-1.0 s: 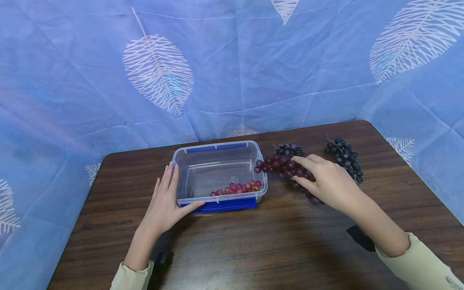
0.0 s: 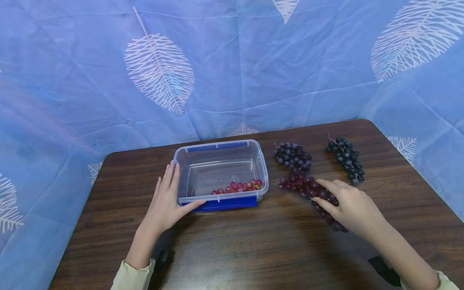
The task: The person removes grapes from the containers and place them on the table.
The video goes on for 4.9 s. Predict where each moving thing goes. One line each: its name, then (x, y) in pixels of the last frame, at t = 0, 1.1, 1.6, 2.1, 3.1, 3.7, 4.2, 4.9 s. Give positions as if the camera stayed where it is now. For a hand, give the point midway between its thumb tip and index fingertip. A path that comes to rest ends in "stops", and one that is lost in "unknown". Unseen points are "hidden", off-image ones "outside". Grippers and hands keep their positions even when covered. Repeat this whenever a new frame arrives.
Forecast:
large dark red grape bunch: (316, 196) (320, 212) (320, 212) (324, 221) stops
right hand: (320, 190) (320, 207) (320, 208) (316, 204) (268, 183) (241, 183) (233, 182) (234, 189)

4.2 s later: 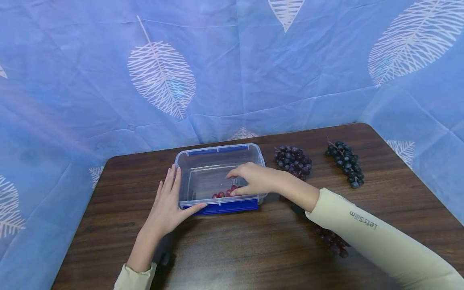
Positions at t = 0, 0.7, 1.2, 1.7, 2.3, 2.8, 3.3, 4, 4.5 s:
pink-red grape bunch with green leaf: (232, 192) (233, 191) (232, 188) (230, 178) (238, 169) (246, 167) (269, 163) (309, 164) (331, 169)
right hand: (234, 186) (234, 193) (234, 187) (230, 179) (241, 174) (249, 171) (269, 165) (309, 165) (332, 169)

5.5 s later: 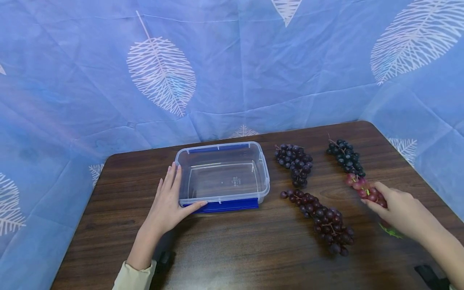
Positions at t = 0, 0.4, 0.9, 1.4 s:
pink-red grape bunch with green leaf: (371, 194) (374, 203) stops
right hand: (373, 195) (378, 203) (384, 208) (384, 205)

